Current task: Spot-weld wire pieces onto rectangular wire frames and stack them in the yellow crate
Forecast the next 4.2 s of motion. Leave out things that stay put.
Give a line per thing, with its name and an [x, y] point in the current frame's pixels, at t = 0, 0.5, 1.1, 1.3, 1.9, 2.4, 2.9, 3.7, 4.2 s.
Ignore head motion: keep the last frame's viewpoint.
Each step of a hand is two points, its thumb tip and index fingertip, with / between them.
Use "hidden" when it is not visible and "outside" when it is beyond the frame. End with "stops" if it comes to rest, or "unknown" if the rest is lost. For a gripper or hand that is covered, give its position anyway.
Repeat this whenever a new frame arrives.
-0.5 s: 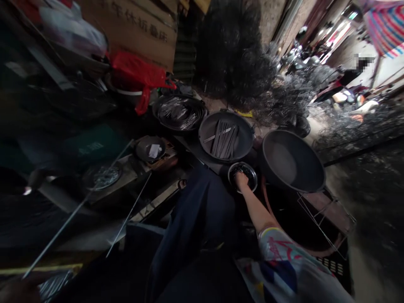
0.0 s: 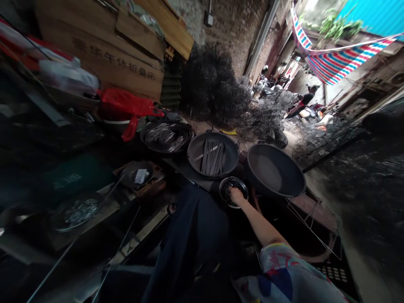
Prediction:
rectangular wire frame with crossbar: hidden [70, 262] outside outside [25, 264] outside outside outside outside
short wire piece: hidden [169, 189] [36, 252] [18, 256] [73, 233] [45, 247] outside outside outside
right hand: [231, 195]/[229, 191] [169, 190]/[171, 192] [19, 257]/[52, 253] [4, 260]/[37, 256] [70, 233]/[88, 232] [39, 248]/[64, 248] outside/[15, 264] outside/[9, 253] outside/[8, 249]

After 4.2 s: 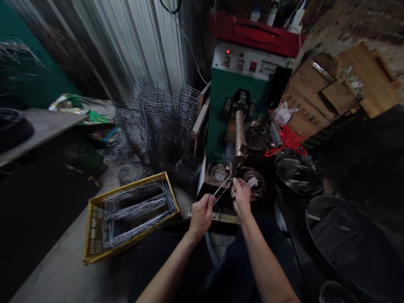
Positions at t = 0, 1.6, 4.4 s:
left hand: [213, 197]/[216, 202] [218, 189]/[218, 196] outside
right hand: [234, 178]/[234, 182] [259, 210]/[258, 210] [234, 239]/[238, 219]

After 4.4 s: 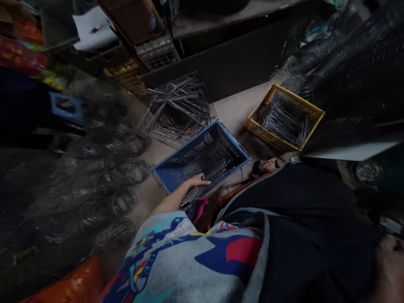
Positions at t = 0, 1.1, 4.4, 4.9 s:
bundle of wire frames: [211, 173] [208, 175] [272, 154] [282, 134]
left hand: [207, 177]/[205, 179] [206, 178]/[205, 180] [304, 143]/[289, 141] [317, 87]/[309, 87]
right hand: [393, 236]/outside [393, 238]/[400, 241] unknown

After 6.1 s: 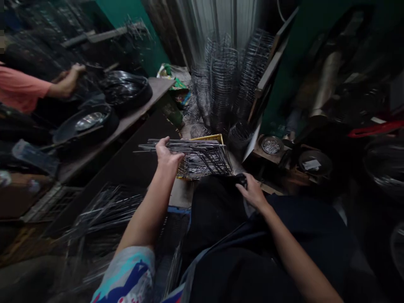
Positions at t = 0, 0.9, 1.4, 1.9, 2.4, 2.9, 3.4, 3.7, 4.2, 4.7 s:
bundle of wire frames: [193, 156] [217, 206] [223, 204] [218, 205] [220, 207] [228, 209] [233, 208] [230, 214] stops
left hand: [169, 138]/[175, 137] [215, 204]/[215, 200] [226, 202]/[228, 200] [242, 193]/[249, 193] [265, 243]/[268, 227] [203, 213]/[197, 219] [214, 222]/[207, 219] [209, 223]/[205, 219] [210, 233]/[208, 214] [201, 227]/[200, 215]

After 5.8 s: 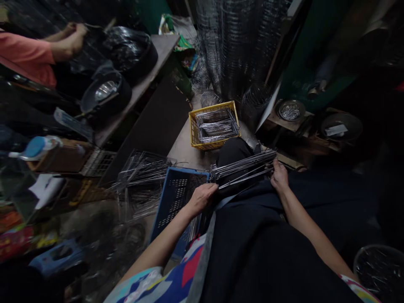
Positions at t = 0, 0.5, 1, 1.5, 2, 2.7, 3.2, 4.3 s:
bundle of wire frames: [243, 171] [244, 170] [252, 172] [247, 172] [246, 170] [244, 174] stops
left hand: [214, 191]/[218, 192] [224, 180]/[220, 183] [231, 181]/[230, 162] [228, 174]/[226, 167] [227, 162]/[223, 169] [227, 162]/[220, 170] stops
right hand: [275, 158]/[273, 163] [270, 166]/[272, 165] [281, 167]/[280, 169] [271, 168]/[275, 168] [271, 167]/[273, 166] [268, 170]/[269, 168] [271, 172]/[275, 172] [274, 159]/[276, 156]

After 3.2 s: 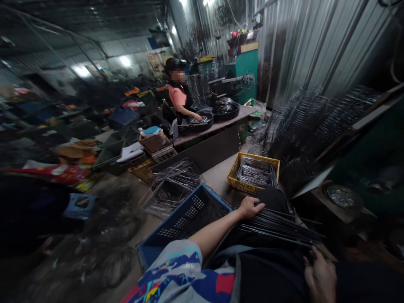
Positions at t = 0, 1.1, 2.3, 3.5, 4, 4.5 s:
rectangular wire frame: hidden hidden hidden [297, 207] [324, 180] [300, 211]
left hand: [264, 205]/[255, 209] [263, 203]/[254, 207] [270, 204]/[261, 208] [275, 195]/[267, 194] [297, 174]/[287, 174] [267, 198]/[262, 194]
right hand: [311, 244]/[316, 247] [317, 232]/[319, 231] [293, 237]/[298, 236] [344, 229]/[341, 225] [352, 231]/[352, 228] [374, 236]/[345, 221]

